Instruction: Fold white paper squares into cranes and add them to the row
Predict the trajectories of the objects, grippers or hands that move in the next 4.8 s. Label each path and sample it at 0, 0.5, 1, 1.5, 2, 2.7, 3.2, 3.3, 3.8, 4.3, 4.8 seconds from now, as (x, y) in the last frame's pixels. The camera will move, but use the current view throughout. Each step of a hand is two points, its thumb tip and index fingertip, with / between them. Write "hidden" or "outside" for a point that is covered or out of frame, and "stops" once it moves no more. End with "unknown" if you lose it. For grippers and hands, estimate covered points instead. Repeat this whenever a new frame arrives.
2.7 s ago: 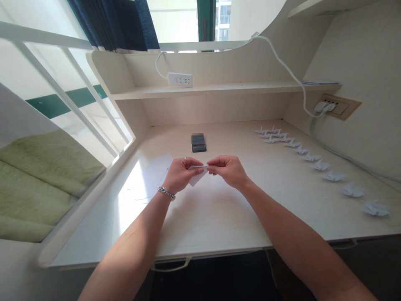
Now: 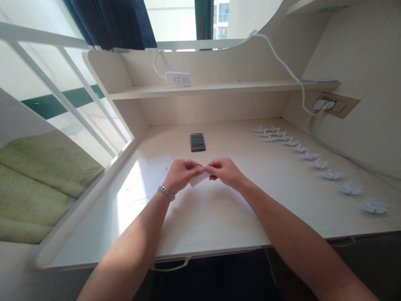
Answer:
partly folded white paper square: (199, 177) (199, 178) (200, 175) (200, 177) (197, 172) (197, 175) (197, 174) (197, 175) (191, 171) (197, 174) (196, 174)
left hand: (205, 169)/(203, 170) (205, 168)/(202, 172) (199, 166)/(201, 165) (204, 165)/(201, 171) (199, 164)/(197, 170) (202, 167)/(201, 172) (201, 167)/(200, 171) (201, 168)/(201, 172) (196, 165)/(196, 168) (200, 167)/(200, 171) (197, 166)/(196, 169)
right hand: (205, 169)/(205, 172) (204, 169)/(205, 173) (207, 167)/(207, 171) (206, 169)/(206, 173) (208, 167)/(209, 171) (208, 166)/(211, 171) (207, 170)/(208, 174) (206, 171)/(207, 175) (211, 165)/(213, 168) (207, 169)/(207, 173) (214, 171)/(213, 174)

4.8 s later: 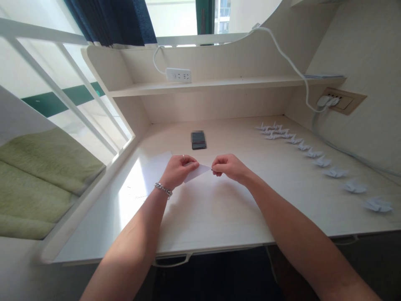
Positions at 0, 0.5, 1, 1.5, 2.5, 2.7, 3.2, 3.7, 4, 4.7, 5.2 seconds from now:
partly folded white paper square: (196, 171) (197, 175) (205, 170) (201, 171) (204, 165) (208, 161) (205, 169) (204, 170) (202, 171) stops
left hand: (198, 163)/(196, 166) (202, 167)/(201, 170) (193, 163)/(194, 165) (205, 169)/(201, 167) (206, 167)/(205, 159) (205, 163)/(202, 164) (203, 167)/(201, 165) (202, 166)/(201, 164) (200, 166)/(200, 164) (203, 167)/(202, 165) (205, 167)/(202, 163)
right hand: (215, 169)/(214, 172) (207, 166)/(208, 170) (216, 159)/(218, 163) (207, 173)/(210, 176) (207, 164)/(208, 168) (207, 162)/(206, 165) (207, 165)/(207, 166) (207, 165)/(204, 164) (210, 166)/(205, 162) (204, 169)/(204, 167) (204, 170)/(203, 166)

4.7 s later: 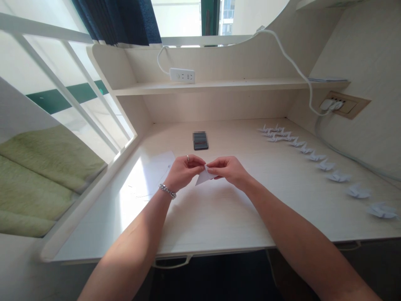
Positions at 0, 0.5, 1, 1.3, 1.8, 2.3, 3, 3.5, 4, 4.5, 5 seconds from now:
partly folded white paper square: (204, 175) (204, 175) (204, 175) (204, 175) (203, 173) (203, 169) (204, 167) (203, 165) (203, 161) (203, 162) (205, 165)
right hand: (207, 170)/(206, 167) (207, 171)/(206, 167) (206, 171)/(208, 168) (206, 171)/(207, 168) (206, 171)/(208, 168) (205, 169)/(209, 167) (206, 168)/(210, 166) (207, 166)/(210, 164) (208, 165)/(211, 160) (209, 162)/(211, 160) (208, 163)/(210, 163)

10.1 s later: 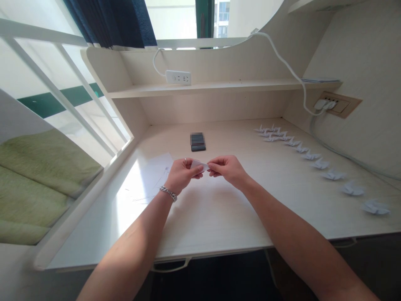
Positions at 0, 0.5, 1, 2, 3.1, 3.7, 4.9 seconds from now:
left hand: (207, 167)/(203, 168) (205, 167)/(204, 168) (208, 169)/(204, 168) (206, 163)/(203, 170) (199, 159)/(195, 164) (204, 163)/(201, 167) (198, 159)/(195, 163)

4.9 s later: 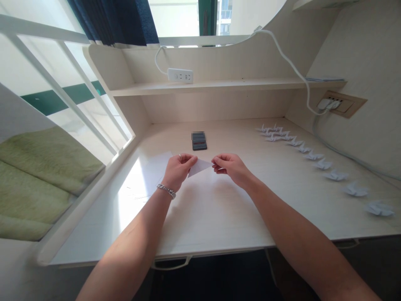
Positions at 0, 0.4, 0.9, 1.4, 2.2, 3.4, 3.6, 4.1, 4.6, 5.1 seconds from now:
partly folded white paper square: (199, 166) (200, 168) (212, 174) (209, 164) (201, 160) (202, 161) (203, 162) (216, 159) (214, 166) (215, 167)
left hand: (200, 157)/(196, 161) (201, 159)/(198, 163) (205, 173)/(211, 172) (207, 165)/(205, 167) (207, 162)/(204, 163) (207, 162)/(204, 154) (208, 164)/(205, 155) (208, 163)/(206, 154) (208, 163)/(208, 161) (209, 165)/(210, 164)
right hand: (211, 159)/(212, 164) (210, 162)/(212, 166) (213, 162)/(215, 166) (209, 163)/(209, 164) (209, 164)/(205, 164) (209, 162)/(203, 159) (210, 166)/(203, 160) (214, 159)/(210, 159) stops

